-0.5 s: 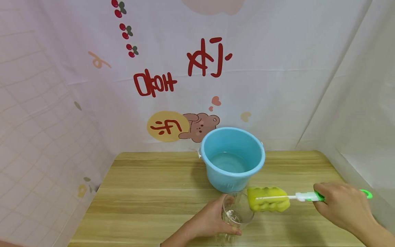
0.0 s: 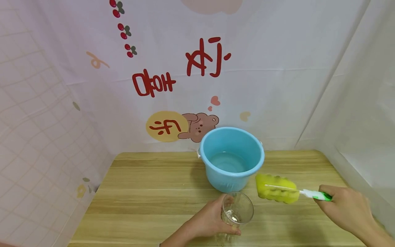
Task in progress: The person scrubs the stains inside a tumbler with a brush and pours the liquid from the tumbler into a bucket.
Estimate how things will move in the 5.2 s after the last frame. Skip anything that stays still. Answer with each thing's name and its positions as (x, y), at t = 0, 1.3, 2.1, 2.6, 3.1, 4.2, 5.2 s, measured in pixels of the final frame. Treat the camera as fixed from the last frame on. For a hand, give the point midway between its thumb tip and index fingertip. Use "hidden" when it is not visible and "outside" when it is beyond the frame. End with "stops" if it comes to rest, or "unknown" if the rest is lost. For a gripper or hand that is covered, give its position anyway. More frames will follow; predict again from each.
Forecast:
sponge brush with green handle: (305, 193) (313, 187) (308, 186) (305, 190) (304, 192) (303, 194) (307, 198)
right hand: (328, 203) (325, 202) (322, 203) (318, 205) (318, 204) (316, 208) (313, 184)

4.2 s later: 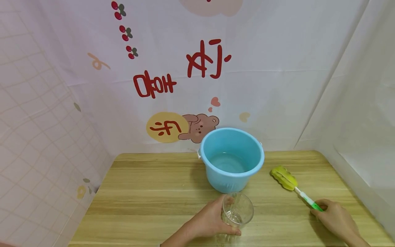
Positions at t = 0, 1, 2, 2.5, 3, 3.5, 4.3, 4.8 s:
right hand: (315, 209) (313, 185) (287, 167) (275, 162) (263, 157) stops

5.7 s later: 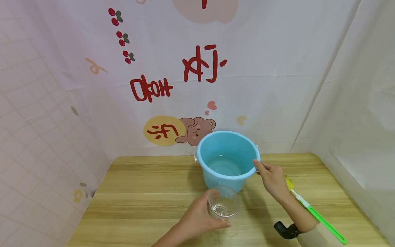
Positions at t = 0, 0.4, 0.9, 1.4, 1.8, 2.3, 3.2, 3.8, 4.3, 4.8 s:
clear glass tumbler: (223, 205) (211, 200) (192, 192) (178, 184) (168, 180) (162, 167) (181, 152) (188, 147) (195, 145) (197, 145)
left hand: (227, 210) (216, 203) (197, 194) (183, 186) (173, 181) (166, 170) (183, 154) (191, 148) (196, 146) (198, 146)

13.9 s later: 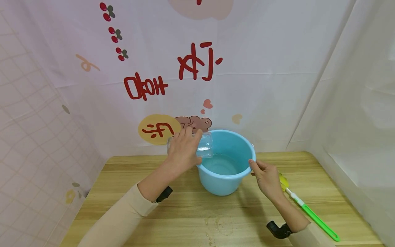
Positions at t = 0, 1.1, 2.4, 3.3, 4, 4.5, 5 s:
clear glass tumbler: (197, 145) (199, 145) (196, 145) (192, 145) (186, 147) (182, 155) (180, 163)
left hand: (202, 148) (202, 147) (200, 147) (192, 148) (187, 150) (184, 157) (183, 164)

